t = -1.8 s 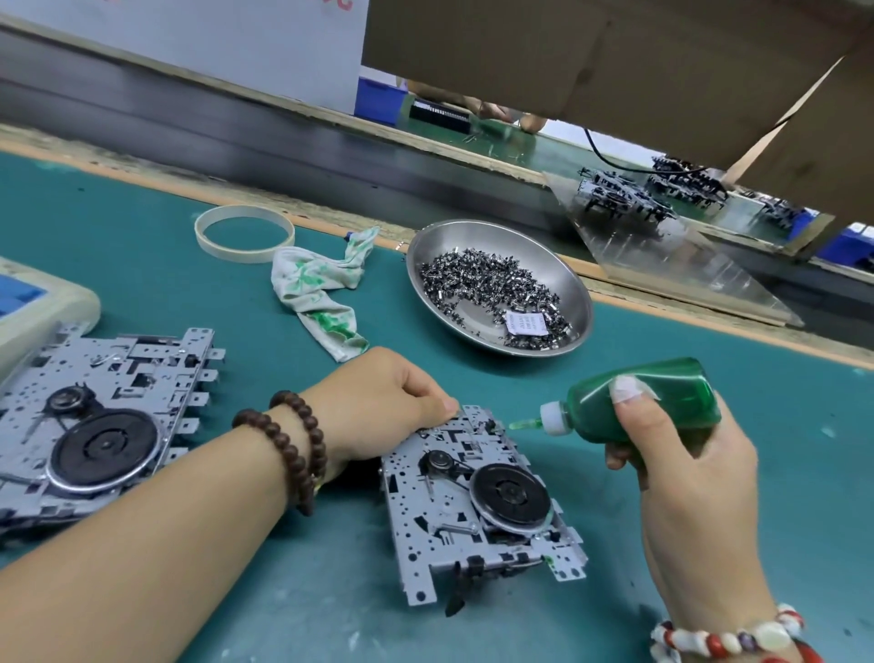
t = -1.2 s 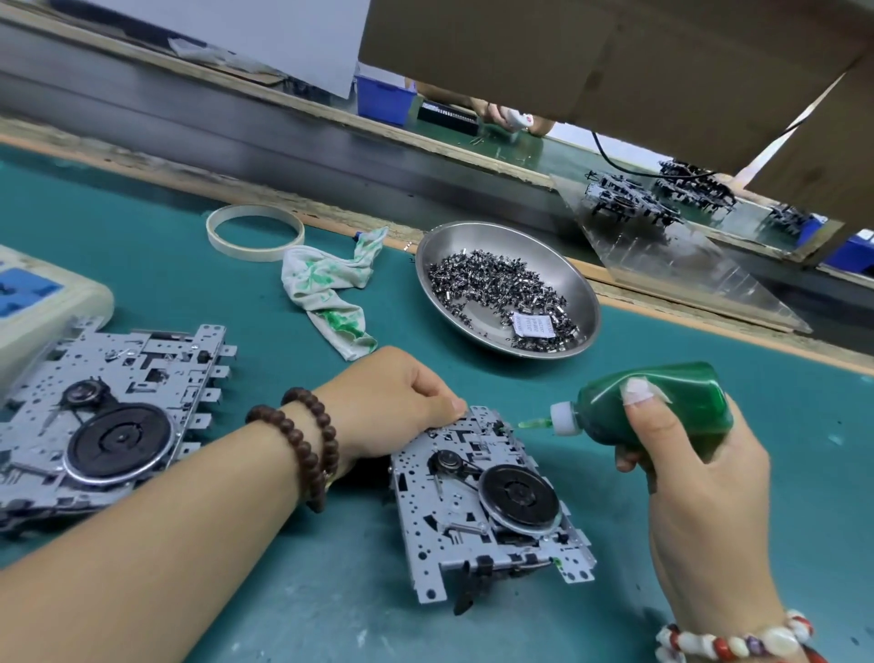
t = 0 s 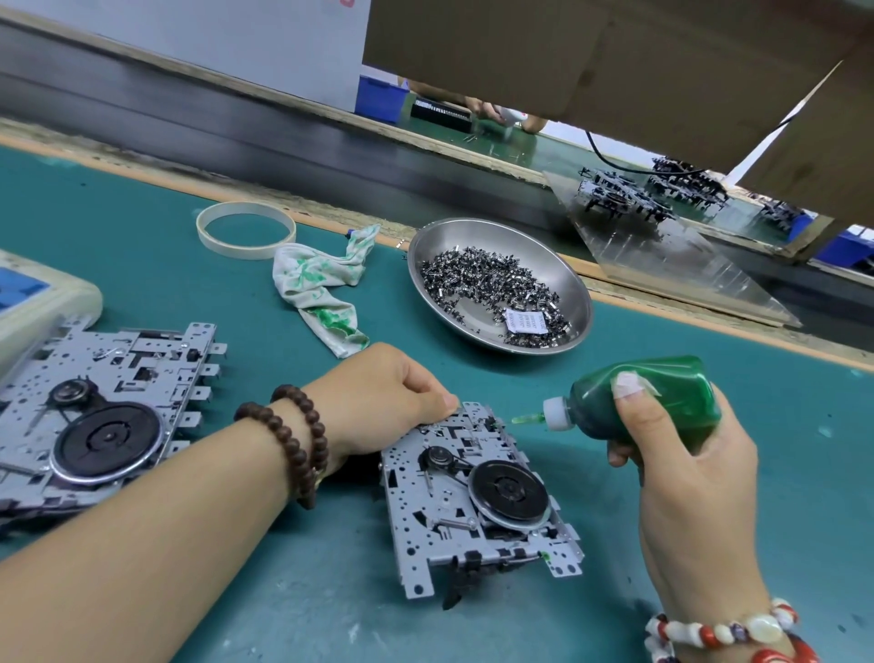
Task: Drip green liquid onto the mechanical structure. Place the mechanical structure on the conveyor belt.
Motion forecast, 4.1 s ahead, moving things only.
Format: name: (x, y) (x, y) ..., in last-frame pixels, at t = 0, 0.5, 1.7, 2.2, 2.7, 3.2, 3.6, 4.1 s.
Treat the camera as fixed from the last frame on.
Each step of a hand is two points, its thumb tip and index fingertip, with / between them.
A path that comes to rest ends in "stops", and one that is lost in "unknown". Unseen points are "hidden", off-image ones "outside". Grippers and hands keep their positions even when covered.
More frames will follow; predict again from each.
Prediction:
green squeeze bottle: (639, 401) (643, 401) (578, 419) (579, 421) (572, 426) (598, 411) (598, 413) (583, 404)
metal cassette mechanism with black flywheel: (474, 499) (475, 498) (476, 502) (477, 502) (477, 503) (474, 498) (468, 463) (454, 462)
left hand: (462, 398)/(463, 422) (462, 399)/(464, 423) (468, 384)/(469, 406) (468, 384)/(470, 403) (471, 384)/(471, 406) (466, 379)/(467, 398) (455, 373)/(463, 391) (444, 372)/(462, 389)
right hand: (624, 384)/(622, 393) (631, 386)/(616, 388) (549, 413)/(544, 416) (559, 422)/(542, 412) (549, 419)/(538, 418) (562, 406)/(569, 389) (619, 376)/(558, 407) (546, 424)/(579, 393)

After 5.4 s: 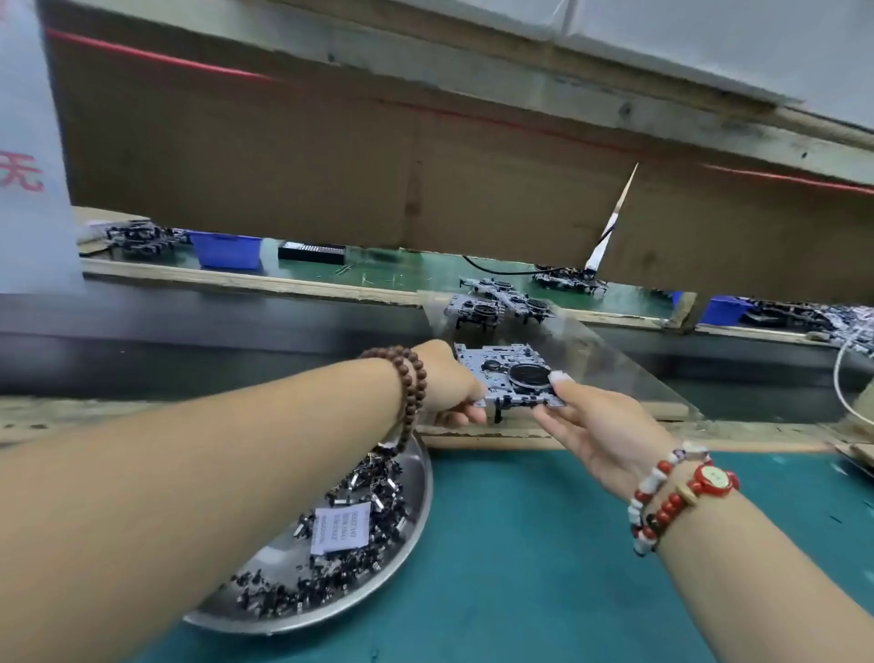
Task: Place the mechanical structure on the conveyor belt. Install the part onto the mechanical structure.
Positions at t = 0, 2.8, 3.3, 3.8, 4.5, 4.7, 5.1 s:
metal cassette mechanism with black flywheel: (508, 377) (491, 345) stops
left hand: (480, 390)/(477, 399) outside/(214, 620) outside/(191, 634) outside/(165, 648) outside outside outside

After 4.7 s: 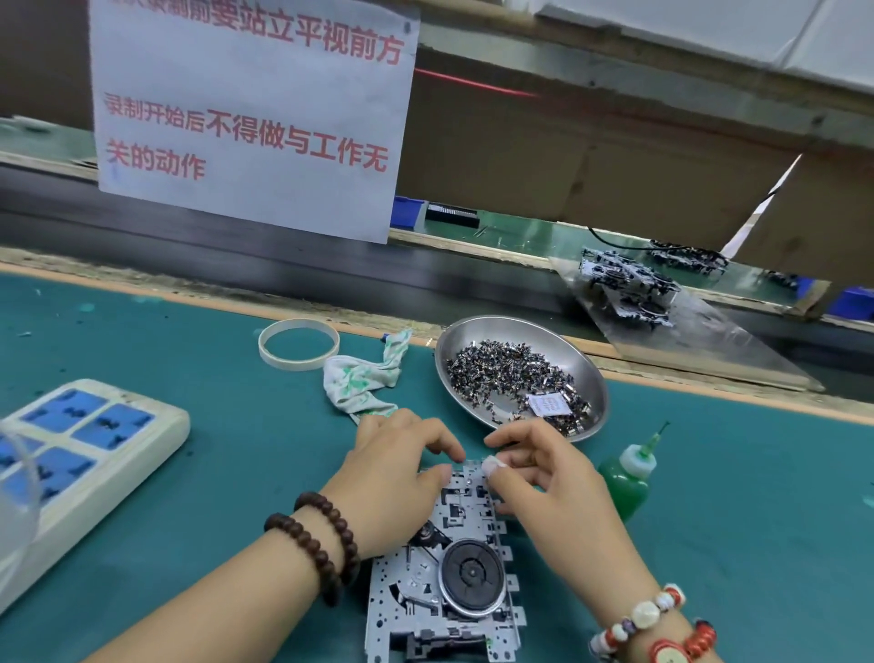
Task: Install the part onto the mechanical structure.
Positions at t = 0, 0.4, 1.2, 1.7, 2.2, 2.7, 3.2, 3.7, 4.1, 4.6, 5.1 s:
metal cassette mechanism with black flywheel: (444, 563) (445, 559) (449, 559) (457, 555) (456, 557) (455, 557) (456, 557) (464, 553) (463, 553) (481, 563) (482, 559)
small metal part: (486, 457) (493, 464) (475, 485) (477, 481) (476, 479) (478, 485) (479, 483) (492, 486) hidden hidden hidden
left hand: (456, 444)/(470, 443) (471, 457)/(473, 466) (471, 460)/(475, 471) (475, 468)/(474, 475) (476, 468)/(471, 478) (476, 472)/(474, 480) (476, 474)/(481, 478) (471, 487)/(499, 509) (464, 470)/(486, 488) (486, 462)/(505, 465) (484, 445)/(489, 454)
right hand: (478, 464)/(479, 449) (491, 468)/(492, 471) (470, 485)/(482, 496) (471, 483)/(479, 492) (472, 478)/(483, 486) (471, 494)/(473, 485) (477, 497)/(476, 483) (477, 494)/(480, 480) (525, 484)/(514, 467) (616, 510)/(693, 444) (630, 475)/(604, 440)

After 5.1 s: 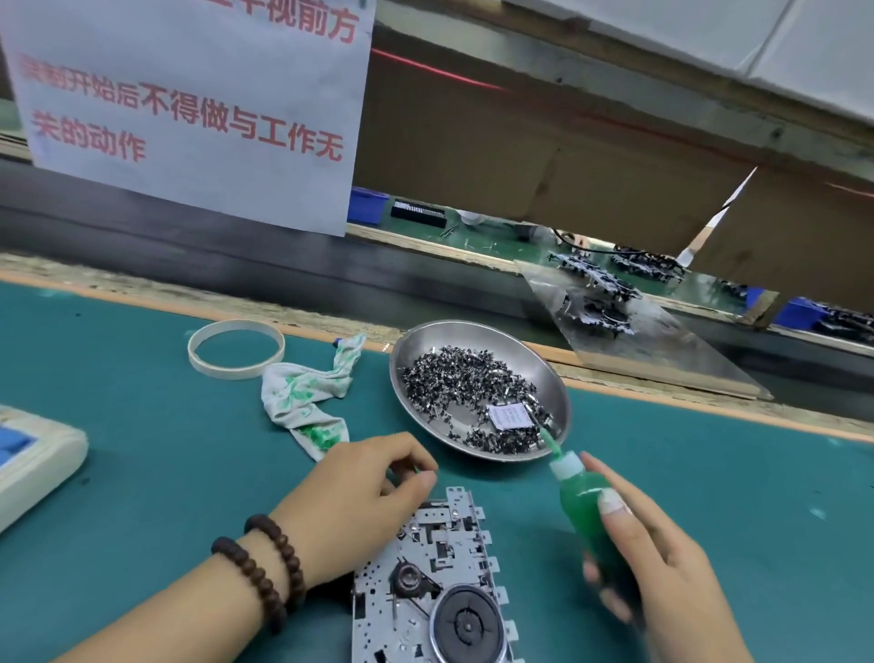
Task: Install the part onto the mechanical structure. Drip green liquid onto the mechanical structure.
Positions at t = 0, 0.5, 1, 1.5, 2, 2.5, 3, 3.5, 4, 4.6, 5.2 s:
green squeeze bottle: (595, 519) (631, 505) (605, 513) (595, 515) (594, 515) (594, 517) (596, 519) (593, 518) (619, 510) (530, 525) (529, 529)
metal cassette mechanism with black flywheel: (430, 596) (449, 609) (451, 612) (456, 615) (457, 617) (457, 616) (458, 615) (456, 615) (458, 608) (465, 612) (464, 613)
left hand: (437, 466)/(442, 476) (444, 502)/(441, 520) (444, 501)/(441, 521) (446, 500)/(441, 517) (446, 500)/(441, 519) (445, 502)/(441, 519) (447, 501)/(443, 518) (447, 500)/(443, 518) (448, 484)/(447, 501) (455, 486)/(444, 506) (456, 485)/(444, 507)
right hand: (591, 500)/(565, 460) (622, 522)/(596, 494) (622, 537)/(587, 477) (608, 527)/(578, 481) (603, 527)/(577, 486) (601, 527)/(578, 486) (604, 526)/(579, 488) (595, 524)/(574, 488) (615, 516)/(594, 498) (523, 510)/(495, 506) (499, 516)/(498, 508)

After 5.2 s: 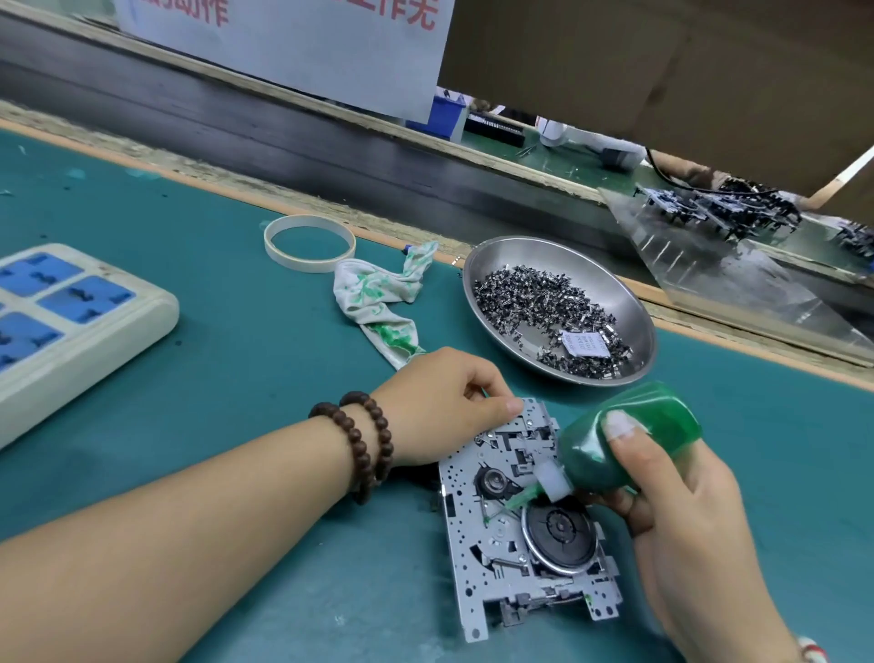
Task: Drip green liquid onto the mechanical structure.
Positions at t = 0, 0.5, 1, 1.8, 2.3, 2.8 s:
metal cassette mechanism with black flywheel: (524, 518) (525, 517) (514, 514) (530, 462) (789, 371) (829, 302)
left hand: (527, 398)/(512, 418) (527, 397)/(513, 418) (522, 399)/(506, 421) (548, 349)/(549, 381) (811, 237)/(801, 280) (844, 201)/(816, 231)
right hand: (589, 425)/(584, 419) (573, 442)/(591, 423) (643, 418)/(603, 381) (594, 458)/(639, 427) outside outside/(854, 328)

